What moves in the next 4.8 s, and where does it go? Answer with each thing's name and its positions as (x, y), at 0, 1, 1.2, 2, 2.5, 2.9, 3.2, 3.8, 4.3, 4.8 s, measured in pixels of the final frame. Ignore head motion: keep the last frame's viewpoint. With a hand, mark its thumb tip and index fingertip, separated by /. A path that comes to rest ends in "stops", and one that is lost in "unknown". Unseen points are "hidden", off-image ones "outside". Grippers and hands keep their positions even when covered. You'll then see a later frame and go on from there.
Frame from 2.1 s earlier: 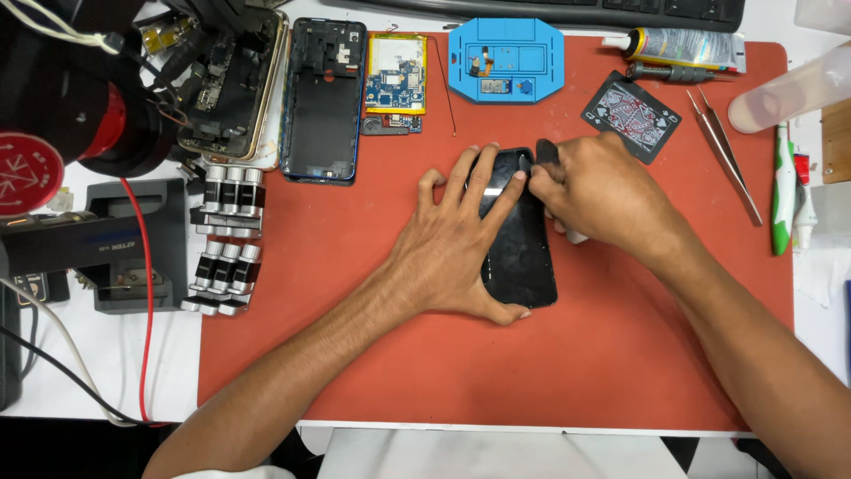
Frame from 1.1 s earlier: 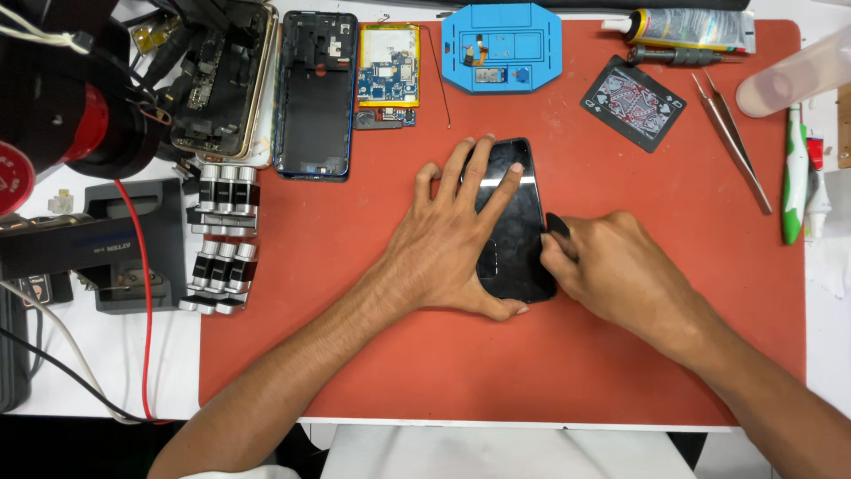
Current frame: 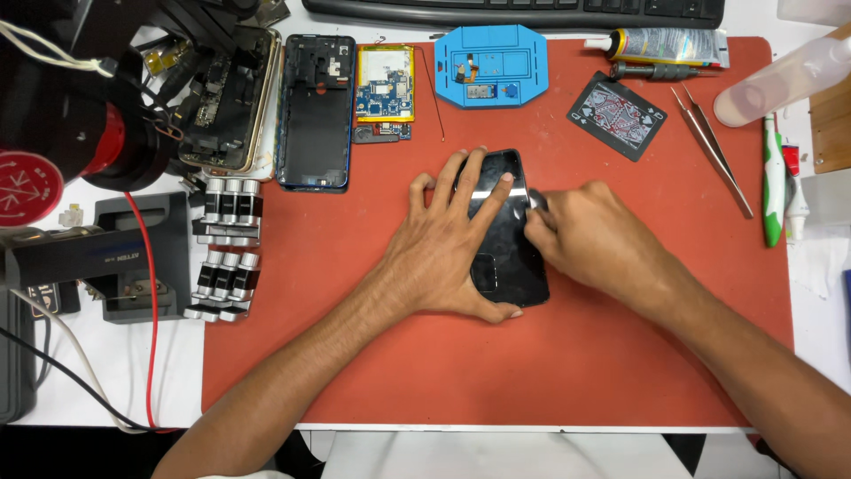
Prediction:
thin metal pry tool: (547, 222) (582, 269) (581, 282) (580, 306) (564, 250) (575, 293) (568, 274) (550, 187) (568, 274) (546, 173)
right hand: (532, 212)/(565, 238) (563, 253)/(567, 277) (557, 270)/(571, 297) (558, 294)/(576, 323) (548, 237)/(564, 269) (553, 279)/(573, 313) (549, 259)/(572, 291) (533, 170)/(548, 192) (545, 262)/(573, 290) (526, 158)/(538, 179)

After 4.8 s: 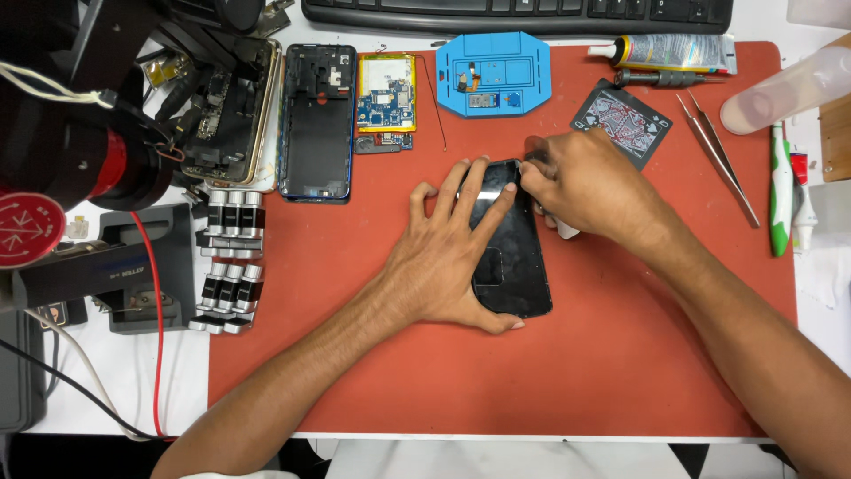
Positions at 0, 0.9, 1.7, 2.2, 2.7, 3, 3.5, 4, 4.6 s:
thin metal pry tool: (549, 181) (548, 177) (565, 244) (554, 193) (579, 308) (557, 227) (573, 301) (547, 180) (575, 308)
right hand: (529, 165)/(541, 186) (524, 161)/(547, 186) (535, 225)/(571, 250) (530, 175)/(541, 202) (549, 296)/(581, 333) (538, 212)/(563, 241) (547, 285)/(576, 322) (522, 163)/(542, 193) (551, 291)/(586, 332)

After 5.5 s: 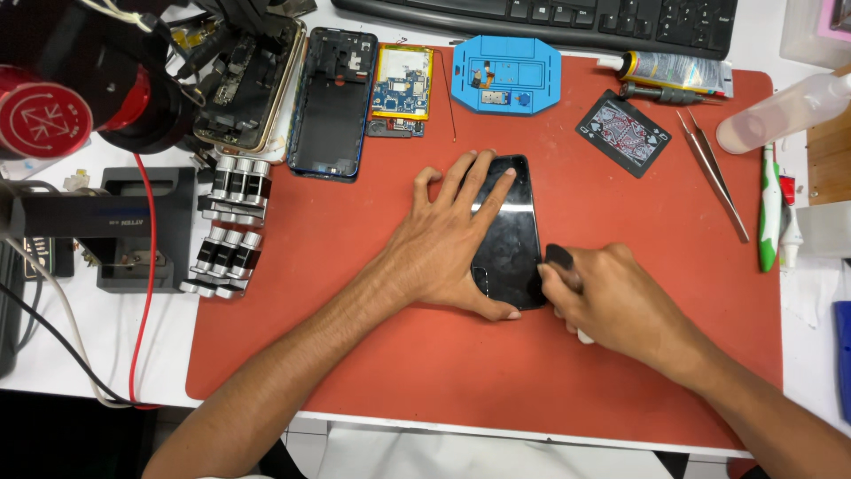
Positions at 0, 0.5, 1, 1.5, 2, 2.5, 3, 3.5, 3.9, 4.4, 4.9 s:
thin metal pry tool: (569, 285) (554, 195) (564, 262) (572, 294) (550, 171) (573, 297) (551, 171) (573, 299) (550, 185) (572, 298) (558, 226)
right hand: (549, 269)/(578, 304) (537, 181)/(557, 207) (546, 247)/(579, 283) (546, 278)/(573, 322) (527, 148)/(553, 196) (545, 280)/(574, 321) (528, 152)/(553, 192) (549, 280)/(579, 319) (530, 165)/(554, 195) (548, 279)/(571, 324) (536, 207)/(564, 235)

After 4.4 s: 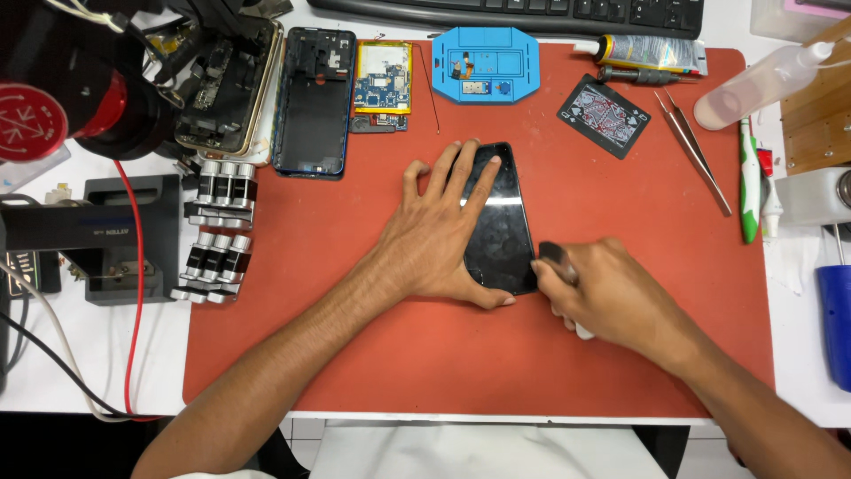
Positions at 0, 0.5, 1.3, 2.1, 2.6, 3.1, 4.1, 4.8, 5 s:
black phone screen panel: (495, 220) (495, 221) (495, 221) (493, 220) (494, 221) (494, 220) (496, 220) (489, 218) (471, 209)
thin metal pry tool: (565, 281) (547, 211) (557, 262) (561, 276) (535, 161) (561, 279) (555, 253) (596, 231) (593, 227)
left hand: (509, 304)/(493, 161) (510, 303)/(493, 162) (512, 303)/(492, 163) (508, 304)/(491, 161) (508, 305)/(491, 163) (507, 305)/(492, 162) (509, 302)/(493, 162) (497, 307)/(502, 155) (481, 299)/(482, 147)
right hand: (541, 263)/(566, 306) (525, 193)/(553, 219) (536, 244)/(567, 279) (541, 256)/(571, 297) (513, 141)/(532, 170) (536, 261)/(567, 296) (533, 230)/(562, 267) (570, 243)/(571, 256) (593, 228)/(570, 208)

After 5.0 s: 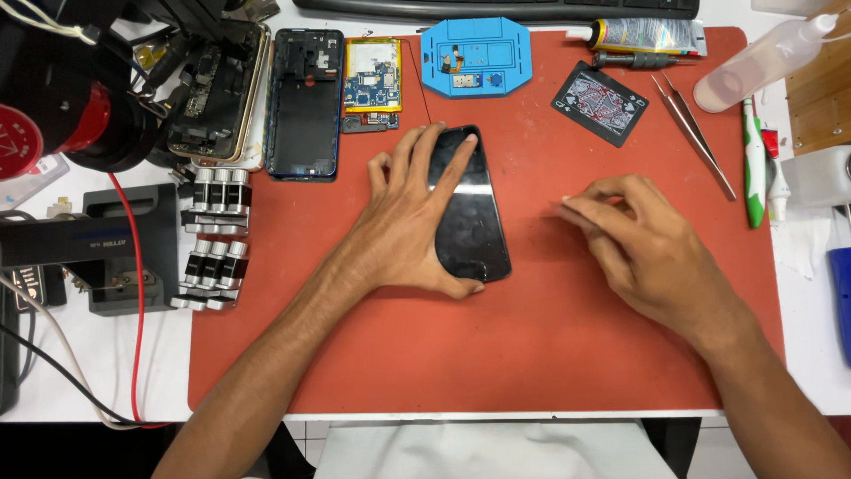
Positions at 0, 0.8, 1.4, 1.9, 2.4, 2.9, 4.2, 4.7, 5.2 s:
black phone screen panel: (464, 205) (437, 207) (436, 207) (437, 208) (437, 207) (440, 208) (484, 224) stops
thin metal pry tool: (589, 218) (535, 225) (533, 183) (514, 163) (558, 96) (564, 102) (599, 122) (596, 124) (577, 148)
left hand: (479, 295)/(472, 140) (444, 296)/(444, 138) (442, 297)/(442, 145) (444, 296)/(442, 144) (445, 296)/(443, 146) (448, 298)/(449, 144) (499, 355)/(545, 278) (491, 303)/(531, 205) (487, 268)/(514, 180)
right hand: (589, 219)/(565, 200) (540, 227)/(528, 222) (532, 173)/(536, 185) (520, 161)/(516, 161) (557, 101)/(554, 100) (561, 107)/(569, 114) (583, 128)/(576, 123) (583, 125)/(574, 130) (573, 152)/(570, 149)

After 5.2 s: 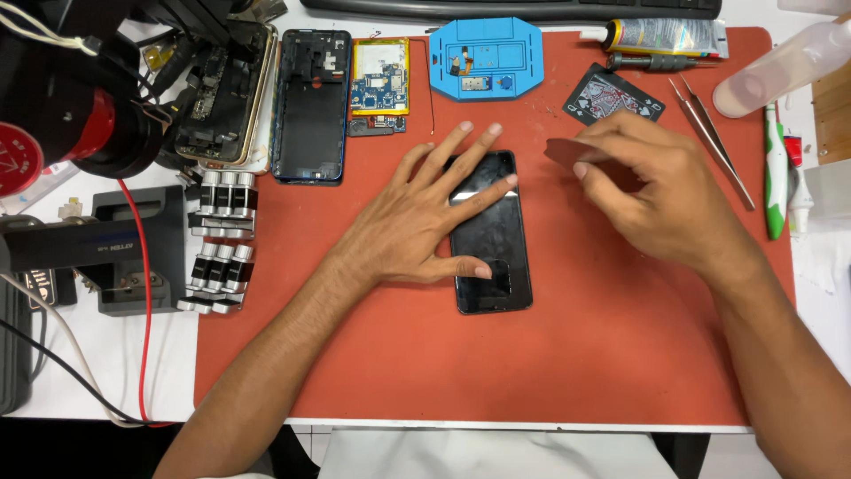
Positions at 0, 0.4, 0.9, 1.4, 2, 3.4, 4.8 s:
thin metal pry tool: (588, 157) (594, 142) (598, 140) (600, 135) (600, 139) (583, 170) (550, 225)
left hand: (493, 278)/(522, 188) (497, 270)/(535, 217) (524, 185)/(550, 159) (518, 166)/(546, 104) (497, 115)/(505, 78) (471, 145)/(441, 160) (502, 321)/(491, 166)
right hand: (583, 161)/(581, 158) (591, 148)/(588, 148) (594, 146)/(584, 131) (596, 146)/(589, 132) (593, 146)/(594, 143) (568, 162)/(603, 175) (513, 217)/(539, 220)

